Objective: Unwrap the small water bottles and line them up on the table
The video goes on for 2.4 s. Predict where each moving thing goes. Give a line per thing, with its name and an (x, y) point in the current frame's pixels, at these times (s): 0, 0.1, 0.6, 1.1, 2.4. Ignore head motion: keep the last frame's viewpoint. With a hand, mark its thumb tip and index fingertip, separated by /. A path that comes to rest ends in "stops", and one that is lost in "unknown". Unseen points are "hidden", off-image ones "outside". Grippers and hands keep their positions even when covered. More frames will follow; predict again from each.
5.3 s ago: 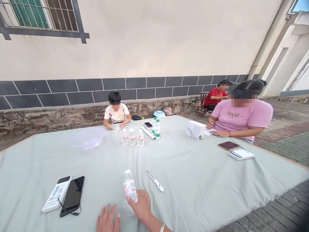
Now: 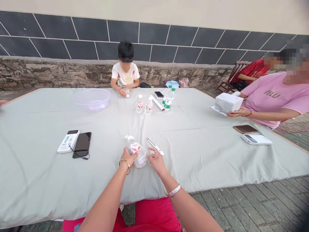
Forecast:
left hand: (139, 152)/(129, 148) (139, 152)/(130, 150) (140, 151)/(130, 148) (138, 149)/(129, 144) (129, 154)/(128, 145)
right hand: (147, 155)/(148, 150) (148, 155)/(149, 149) (143, 161)/(142, 161) (147, 159)/(147, 162) (144, 141)/(144, 142)

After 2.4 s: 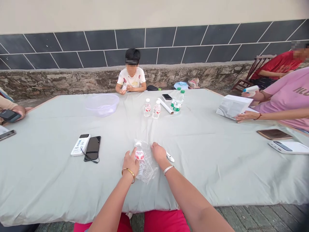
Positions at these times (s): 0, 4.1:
small water bottle with red label: (140, 159) (155, 155)
clear plastic wrap: (146, 165) (130, 160)
left hand: (137, 159)/(136, 150) (115, 169)/(114, 167)
right hand: (153, 146)/(152, 147) (149, 153)/(156, 144)

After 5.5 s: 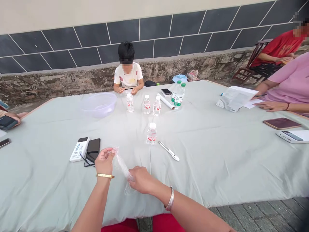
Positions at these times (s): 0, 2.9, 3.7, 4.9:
clear plastic wrap: (123, 166) (145, 165) (126, 144) (99, 105)
left hand: (115, 149)/(112, 150) (140, 166)/(144, 166) (123, 142)/(123, 142) (124, 156)/(123, 160)
right hand: (131, 182)/(130, 182) (142, 119)/(143, 116) (141, 138)/(140, 134) (133, 112)/(138, 107)

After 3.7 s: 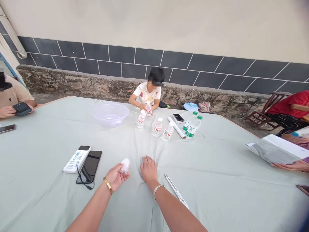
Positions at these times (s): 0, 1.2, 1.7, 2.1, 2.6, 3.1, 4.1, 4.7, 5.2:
small water bottle with red label: (141, 119) (141, 119) (143, 127) (145, 173) (140, 192) (141, 195) (145, 196) (144, 196) (144, 194)
white utility knife: (177, 192) (177, 192) (177, 192) (177, 192) (177, 192) (170, 188) (180, 200) outside outside
clear plastic wrap: (125, 166) (110, 114) stops
clear plastic wrap: (141, 121) (141, 121) (143, 128) (145, 174) (140, 195) (143, 203) (146, 205) (147, 208) (152, 213)
left hand: (124, 164)/(124, 164) (120, 180)/(118, 185) (120, 180)/(119, 184) (121, 177)/(121, 181) (137, 185)/(137, 195) (138, 187)/(135, 197) (134, 189)/(135, 190) (139, 190)/(137, 196) (141, 194)/(141, 181)
right hand: (143, 163)/(143, 157) (140, 130)/(146, 126) (139, 134)/(144, 130) (138, 184)/(143, 173) (139, 195)/(142, 201) (171, 190)/(170, 190) (179, 197)/(176, 191) (156, 211)/(159, 222) (168, 215)/(160, 197)

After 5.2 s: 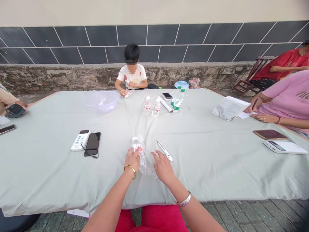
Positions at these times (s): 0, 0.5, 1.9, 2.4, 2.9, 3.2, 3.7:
small water bottle with red label: (138, 151) (137, 149) (135, 152) (142, 145) (148, 142) (149, 142) (157, 141)
clear plastic wrap: (144, 161) (139, 152) (125, 156) (127, 152) (128, 147) (129, 145) (131, 148)
right hand: (158, 163)/(152, 154) (134, 158)/(133, 147) (132, 150)/(137, 153) (140, 151)/(141, 144) (146, 145)/(147, 142) (147, 146)/(149, 143) (154, 143)/(157, 140)

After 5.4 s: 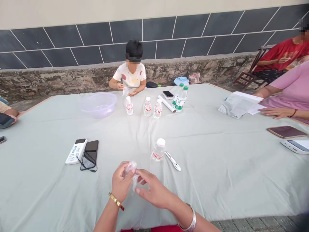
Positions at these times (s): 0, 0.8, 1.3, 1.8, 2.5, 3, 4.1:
small water bottle with red label: (129, 106) (129, 106) (129, 106) (129, 106) (130, 109) (138, 148) (141, 170)
small water bottle with red label: (158, 150) (143, 117) (141, 107) stops
white utility knife: (173, 161) (173, 161) (173, 161) (173, 161) (173, 161) (173, 161) (155, 158)
clear plastic wrap: (132, 171) (138, 163) (123, 152) (103, 103) (106, 105) stops
left hand: (133, 168)/(131, 165) (138, 157)/(136, 154) (124, 143)/(124, 142) (106, 101)/(96, 100) (119, 153)/(119, 152) (126, 168)/(126, 165) (137, 165)/(136, 168)
right hand: (141, 184)/(137, 175) (140, 123)/(145, 118) (140, 115)/(145, 112) (135, 121)/(136, 115) (129, 117)/(133, 113) (137, 160)/(137, 153) (159, 154)/(155, 156)

